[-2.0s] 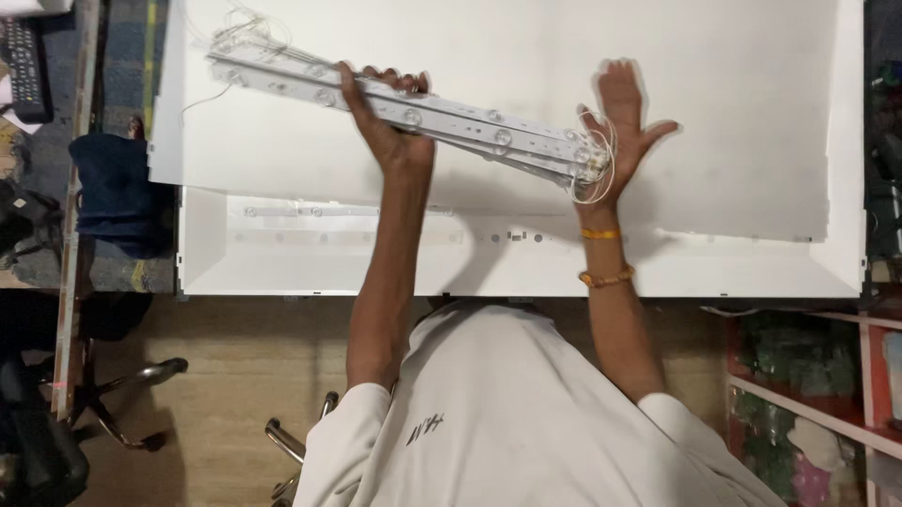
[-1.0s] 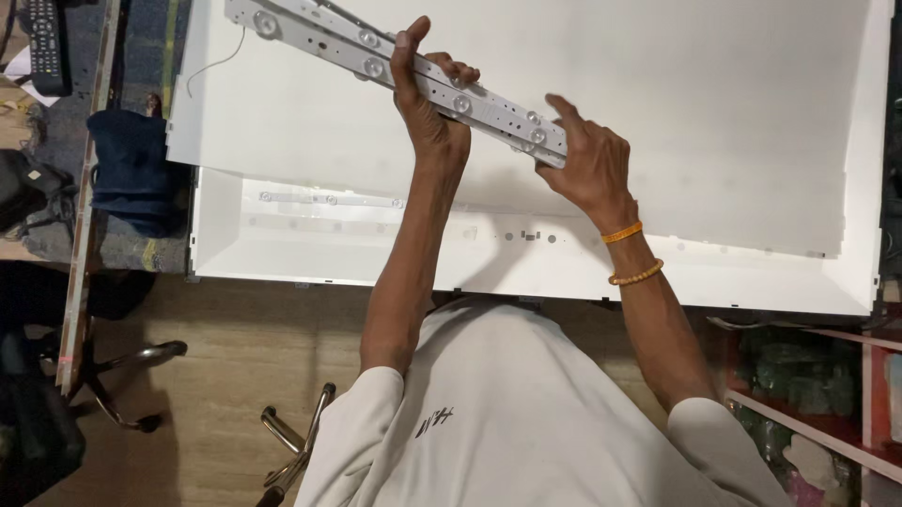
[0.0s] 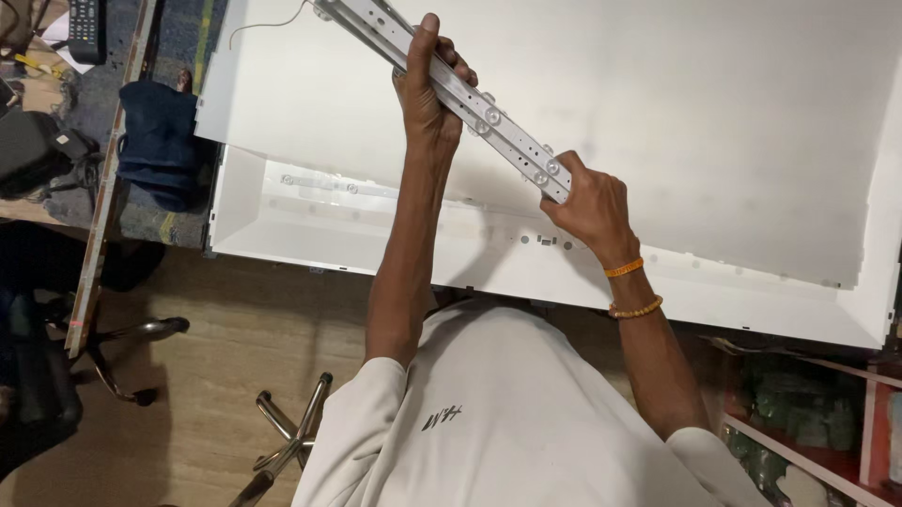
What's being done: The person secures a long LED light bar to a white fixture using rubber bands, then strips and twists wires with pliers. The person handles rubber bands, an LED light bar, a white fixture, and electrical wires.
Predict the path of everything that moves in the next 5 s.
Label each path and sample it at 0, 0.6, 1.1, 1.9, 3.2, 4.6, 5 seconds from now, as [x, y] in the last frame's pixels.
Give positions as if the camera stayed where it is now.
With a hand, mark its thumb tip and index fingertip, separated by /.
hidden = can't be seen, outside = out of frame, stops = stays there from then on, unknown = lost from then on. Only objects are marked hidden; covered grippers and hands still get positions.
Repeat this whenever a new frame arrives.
bundle of white LED strips: [451, 87] [470, 97] [550, 125] [656, 376] [726, 385] [667, 380] [630, 351]
wooden drawer of supplies: hidden hidden hidden hidden [761, 345] [771, 370] [771, 370]
translucent plastic rubber band box: hidden hidden hidden hidden [824, 379] [780, 405] [692, 305]
left hand: [428, 26]/[440, 45] [465, 28]/[467, 54] [614, 90]/[586, 83] [700, 363]/[667, 349] [758, 387]/[745, 388] [697, 382]/[686, 385] [658, 356]/[649, 353]
right hand: [548, 199]/[558, 167] [545, 207]/[558, 190] [590, 200]/[615, 182] [725, 375]/[684, 337] [667, 428]/[673, 413] [826, 435]/[817, 418] [706, 335]/[693, 334]

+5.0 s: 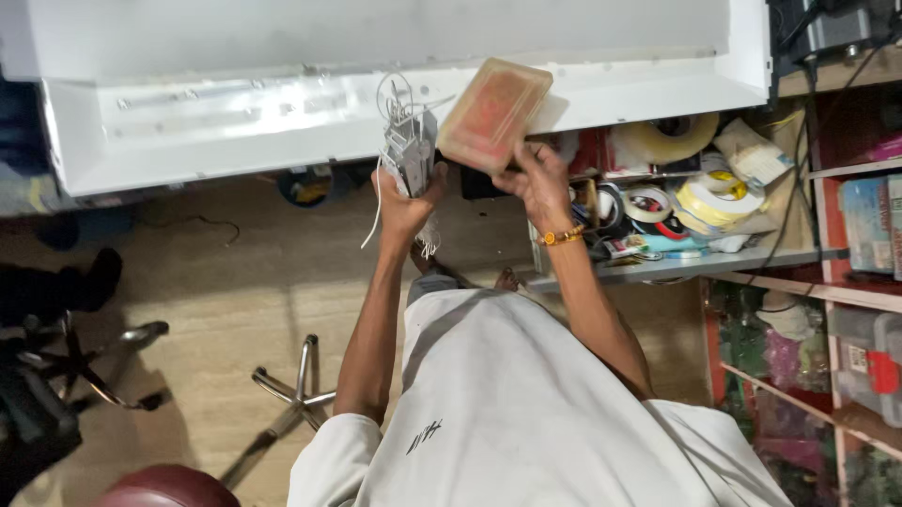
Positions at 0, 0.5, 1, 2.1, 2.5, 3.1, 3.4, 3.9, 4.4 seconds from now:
bundle of white LED strips: [414, 169] [383, 152] [380, 139] [320, 122] [248, 114] [197, 104] [188, 111] [207, 112] [218, 92]
translucent plastic rubber band box: [495, 115] [491, 114] [465, 125] [462, 93] stops
red rubber band: hidden hidden hidden [260, 84] [124, 58] [246, 60] [235, 49] [271, 67] [46, 31]
orange rubber band: hidden hidden hidden hidden [235, 79] [291, 74] [279, 79] stops
left hand: [443, 166]/[435, 167] [410, 160]/[405, 152] [405, 146]/[398, 132] [348, 111]/[345, 104] [270, 92]/[271, 102] [220, 84]/[220, 99] [211, 91]/[211, 108] [226, 89]/[229, 102] [236, 72]/[236, 48]
right hand: [520, 144]/[515, 150] [498, 138]/[494, 144] [471, 105]/[474, 92] [358, 106]/[364, 107] [285, 72]/[291, 79] [333, 58]/[335, 57] [347, 32]/[345, 29] [347, 81]/[356, 82] [270, 50]/[280, 32]

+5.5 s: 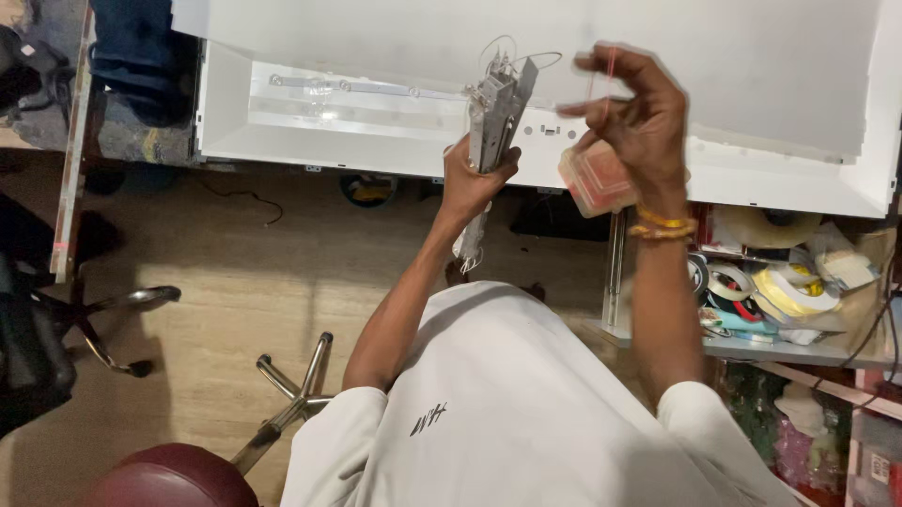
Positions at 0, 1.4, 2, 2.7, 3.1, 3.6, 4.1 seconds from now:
bundle of white LED strips: [486, 155] [505, 153] [497, 139] [538, 148] [535, 151] [518, 173] [516, 139]
red rubber band: [606, 85] [515, 119] [488, 113] [628, 79] [553, 127] [586, 143] [526, 119]
left hand: [518, 158]/[508, 154] [535, 152]/[513, 142] [530, 145]/[515, 128] [564, 151]/[551, 132] [567, 156]/[544, 140] [561, 178]/[545, 150] [543, 145]/[519, 127]
right hand: [575, 104]/[586, 38] [527, 140]/[571, 50] [551, 129]/[617, 25] [652, 56]/[713, 6] [550, 150]/[575, 49] [591, 86]/[587, 94] [616, 180]/[635, 193]

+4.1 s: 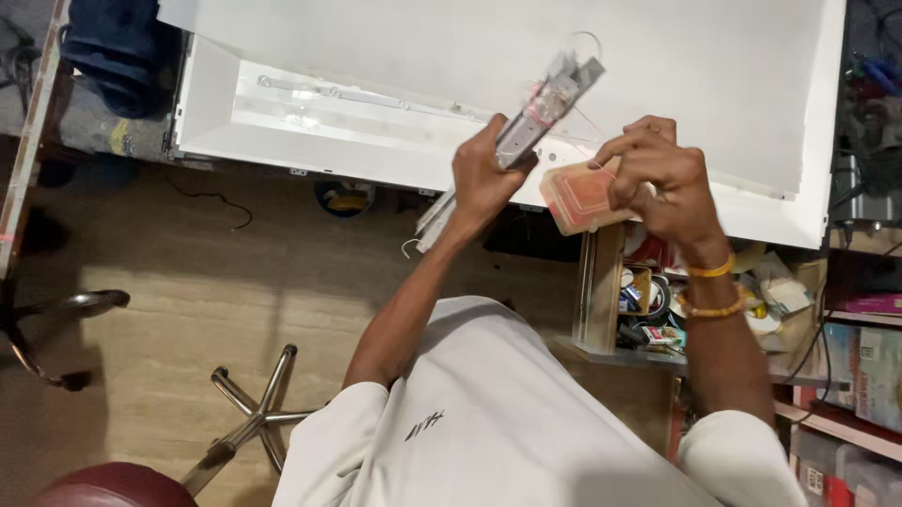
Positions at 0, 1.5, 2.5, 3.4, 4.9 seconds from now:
bundle of white LED strips: [507, 148] [537, 180] [455, 142] [608, 128] [518, 172]
red rubber band: [557, 113] [570, 144] [412, 50] hidden [511, 242]
left hand: [533, 155]/[511, 136] [558, 197]/[553, 173] [480, 111]/[472, 116] [548, 268]/[548, 322] [553, 167]/[535, 176]
right hand: [609, 188]/[621, 204] [566, 159]/[579, 123] [584, 187]/[544, 197] [590, 94]/[600, 99] [618, 205]/[605, 214]

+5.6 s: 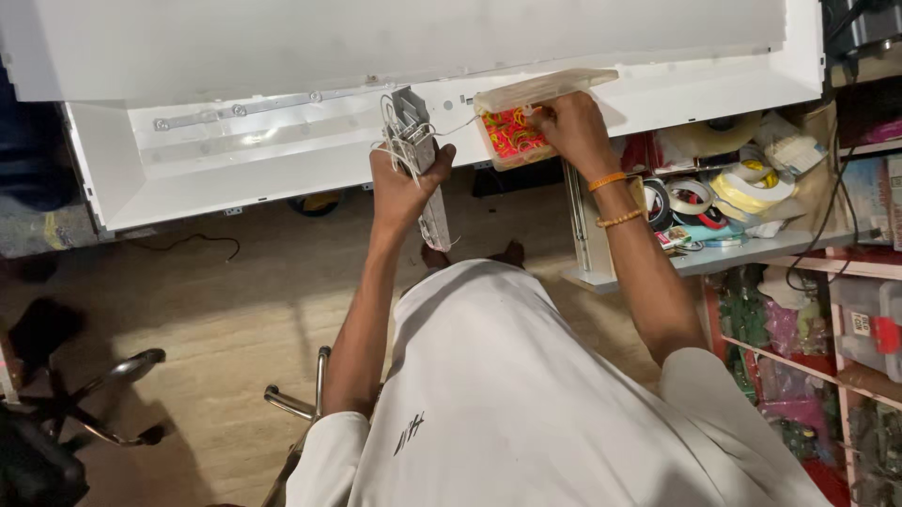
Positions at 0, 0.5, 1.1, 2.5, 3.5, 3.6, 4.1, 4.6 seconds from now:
bundle of white LED strips: [419, 166] [431, 167] [444, 167] [436, 176] [453, 186] [456, 183] [453, 186] [455, 166]
translucent plastic rubber band box: [538, 124] [533, 122] [534, 119] [520, 130] stops
red rubber band: [440, 245] [440, 246] [447, 247] [433, 257] hidden hidden [399, 234] hidden
red rubber band: hidden hidden [538, 113] [468, 147] [483, 157] [468, 177] [465, 171] [462, 164]
left hand: [451, 150]/[439, 167] [462, 153]/[443, 172] [474, 156]/[461, 172] [467, 164]/[462, 159] [482, 188]/[478, 159] [485, 186]/[479, 159] [489, 180]/[481, 157] [486, 173]/[478, 143]
right hand: [531, 120]/[540, 112] [541, 111]/[544, 103] [545, 111]/[548, 105] [481, 151]/[475, 136] [486, 221]/[464, 122] [473, 230]/[454, 136] [468, 190]/[468, 147] [474, 182]/[479, 80]

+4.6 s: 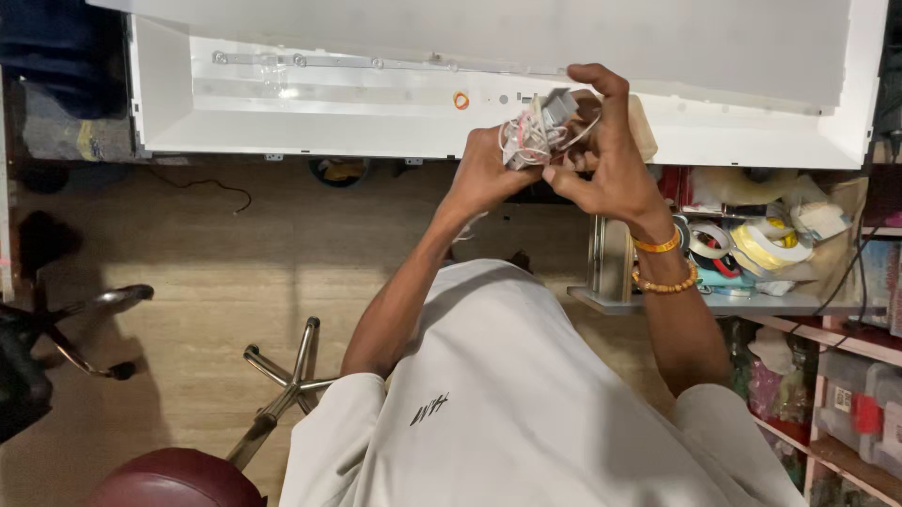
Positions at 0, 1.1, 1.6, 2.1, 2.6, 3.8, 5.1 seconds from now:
bundle of white LED strips: [514, 158] [538, 164] [510, 174] [500, 179] [501, 173] [548, 123] [514, 157]
red rubber band: hidden [514, 237] [425, 215] [398, 211] [378, 197] [528, 208] [440, 195]
red rubber band: [536, 152] [645, 113] [552, 139] [574, 137] [589, 140] [646, 83] [569, 118]
left hand: [544, 170]/[541, 141] [577, 173]/[576, 152] [562, 179]/[550, 155] [567, 177]/[558, 142] [566, 176]/[563, 143] [593, 114]/[578, 90] [568, 159]/[560, 127]
right hand: [542, 172]/[574, 74] [640, 136]/[627, 40] [551, 166]/[547, 126] [595, 120]/[585, 123] [590, 73]/[604, 126] [698, 90]/[690, 18] [566, 143]/[587, 106]

